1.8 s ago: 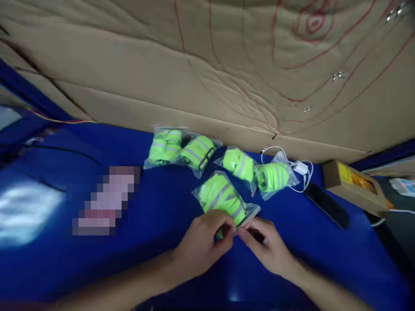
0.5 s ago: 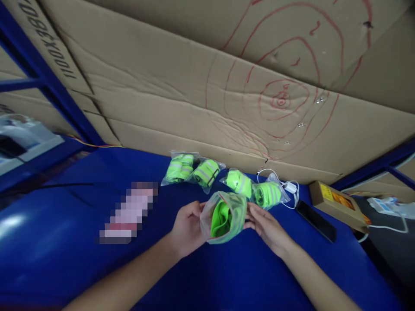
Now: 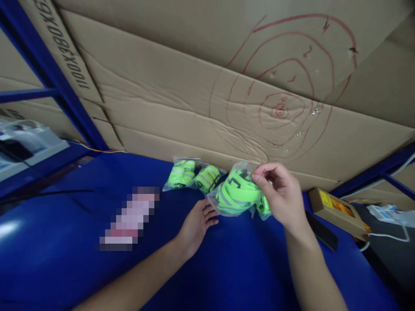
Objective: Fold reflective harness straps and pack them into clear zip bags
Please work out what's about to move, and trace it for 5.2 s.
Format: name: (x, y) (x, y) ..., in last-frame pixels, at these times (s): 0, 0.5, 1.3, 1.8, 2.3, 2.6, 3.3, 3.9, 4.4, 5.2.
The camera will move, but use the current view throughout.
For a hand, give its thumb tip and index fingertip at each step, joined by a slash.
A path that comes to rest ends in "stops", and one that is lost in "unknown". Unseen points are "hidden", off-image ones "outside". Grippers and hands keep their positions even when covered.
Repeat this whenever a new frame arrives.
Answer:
neon green reflective harness strap: (237, 192) (243, 206) (217, 208) stops
neon green reflective harness strap: (263, 206) (263, 206) (263, 206) (263, 206) (263, 206) (268, 204) (254, 236) (257, 226) (256, 225) (260, 230)
clear zip bag: (235, 191) (262, 180) (260, 169) (234, 174) stops
clear zip bag: (264, 208) (264, 208) (264, 208) (264, 208) (264, 208) (271, 203) (255, 245) (256, 237) stops
left hand: (208, 199)/(215, 200) (215, 208)/(220, 208) (228, 218)/(227, 208) (223, 215)/(226, 210) (227, 230)/(237, 229) (256, 286)/(270, 292) (261, 266)/(254, 279) (257, 253)/(260, 265) (253, 247)/(255, 265) (248, 241)/(247, 253)
right hand: (254, 176)/(253, 177) (286, 162)/(284, 162) (289, 158)/(292, 156) (261, 193)/(258, 181) unknown

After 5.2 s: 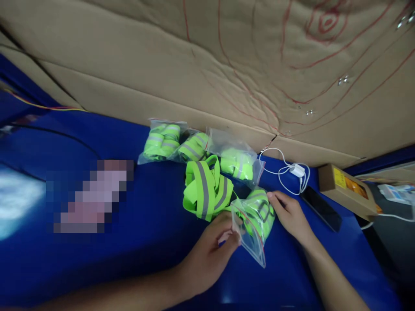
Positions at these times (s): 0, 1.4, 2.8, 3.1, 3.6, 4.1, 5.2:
neon green reflective harness strap: (258, 214) (248, 171) stops
neon green reflective harness strap: (237, 164) (237, 164) (325, 239) (255, 218) (256, 204) stops
clear zip bag: (253, 225) hidden (297, 175) stops
clear zip bag: (241, 167) (241, 167) (406, 283) (273, 259) (252, 218) (252, 211) (254, 209)
left hand: (242, 232)/(240, 243) (248, 268)/(253, 269) (243, 227)/(240, 237) outside/(267, 258) (252, 240)/(243, 251) (250, 244)/(244, 250) (250, 236)/(248, 247)

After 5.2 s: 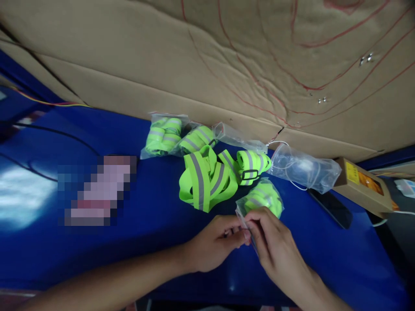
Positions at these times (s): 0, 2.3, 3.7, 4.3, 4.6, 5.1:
neon green reflective harness strap: (263, 200) (270, 212) stops
clear zip bag: (236, 138) (236, 138) (319, 115) (308, 162) (308, 163) (293, 166)
clear zip bag: (259, 206) (303, 151) (324, 115) hidden hidden hidden
left hand: (254, 232)/(251, 243) (246, 232)/(248, 240) (250, 253)/(252, 261) (248, 252)/(249, 261) (249, 256)/(247, 264) (249, 260)/(248, 267)
right hand: (252, 225)/(245, 227) (337, 155)/(338, 145) (344, 119)/(339, 116) (296, 180)/(287, 167) (304, 160)/(307, 141) (275, 166)/(278, 153)

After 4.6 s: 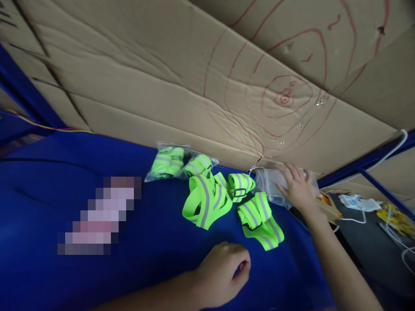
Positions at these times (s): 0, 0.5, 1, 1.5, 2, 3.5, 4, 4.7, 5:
neon green reflective harness strap: (198, 165) (198, 165) (198, 165) (193, 168) (347, 271) (254, 233) (254, 236) (262, 223) (269, 174)
clear zip bag: (280, 183) (271, 187) (278, 184) (278, 184) (278, 184) (278, 184) (278, 184) (278, 184) hidden
clear zip bag: (198, 164) (198, 164) (198, 164) (193, 167) (348, 265) (254, 231) (252, 226) (256, 225) (265, 176)
left hand: (246, 265)/(245, 273) (246, 271)/(246, 277) (247, 270)/(249, 274) (244, 270)/(247, 274) (223, 233)/(215, 242) (249, 235)/(241, 241) (234, 224)/(228, 232) (238, 239)/(234, 239) (237, 246)/(236, 245)
right hand: (277, 181)/(277, 168) (257, 187)/(258, 177) (244, 168)/(241, 170) (203, 157)/(206, 159) (345, 216)/(340, 218) (245, 242)/(248, 244) (267, 224)/(273, 234) (278, 211)/(281, 210) (293, 158)/(296, 155)

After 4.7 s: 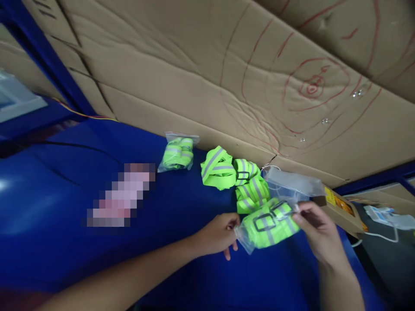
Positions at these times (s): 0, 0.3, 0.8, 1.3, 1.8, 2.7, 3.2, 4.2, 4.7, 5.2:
neon green reflective harness strap: (271, 224) (285, 173) (220, 191) stops
neon green reflective harness strap: (178, 153) (178, 153) (178, 153) (178, 153) (178, 153) (276, 221) (265, 217) (266, 223) (267, 225) (266, 229)
clear zip bag: (266, 225) (282, 173) (301, 157) (290, 183) (296, 183) stops
clear zip bag: (178, 152) (178, 152) (178, 152) (178, 152) (178, 152) (267, 228) (261, 222) (264, 227) (264, 229) (262, 231)
left hand: (246, 236)/(241, 236) (244, 243)/(243, 242) (245, 251)/(247, 254) (246, 250)/(246, 255) (245, 250)/(247, 254) (256, 245)/(251, 226) (254, 224)/(241, 228) (254, 240)/(252, 241) (254, 239)/(252, 241) (258, 241)/(254, 249)
right hand: (292, 214)/(295, 213) (319, 156)/(323, 152) (330, 144)/(338, 136) (270, 183)/(269, 174) (243, 161)/(241, 158) (282, 210)/(280, 205) (299, 216)/(303, 211) (257, 236)/(257, 236) (261, 238)/(258, 239) (259, 248)/(257, 246)

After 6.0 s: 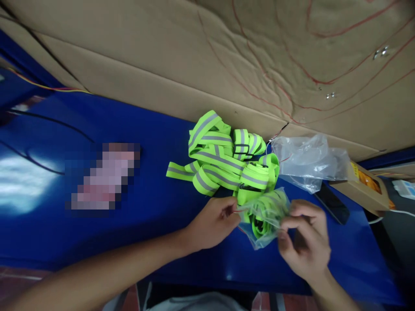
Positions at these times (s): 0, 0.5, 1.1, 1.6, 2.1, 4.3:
neon green reflective harness strap: (266, 214) (266, 213) (298, 141) (256, 137) stops
clear zip bag: (263, 217) (260, 218) (296, 144) (330, 148) (301, 166) (328, 170)
left hand: (238, 217)/(234, 223) (236, 213)/(232, 214) (245, 209)/(243, 218) (249, 223)/(243, 235) (246, 235)/(235, 232) unknown
right hand: (279, 227)/(279, 233) (285, 198)/(285, 206) (385, 71)/(388, 78) (389, 103)/(400, 119) (280, 167)/(281, 157) (296, 181)/(287, 172)

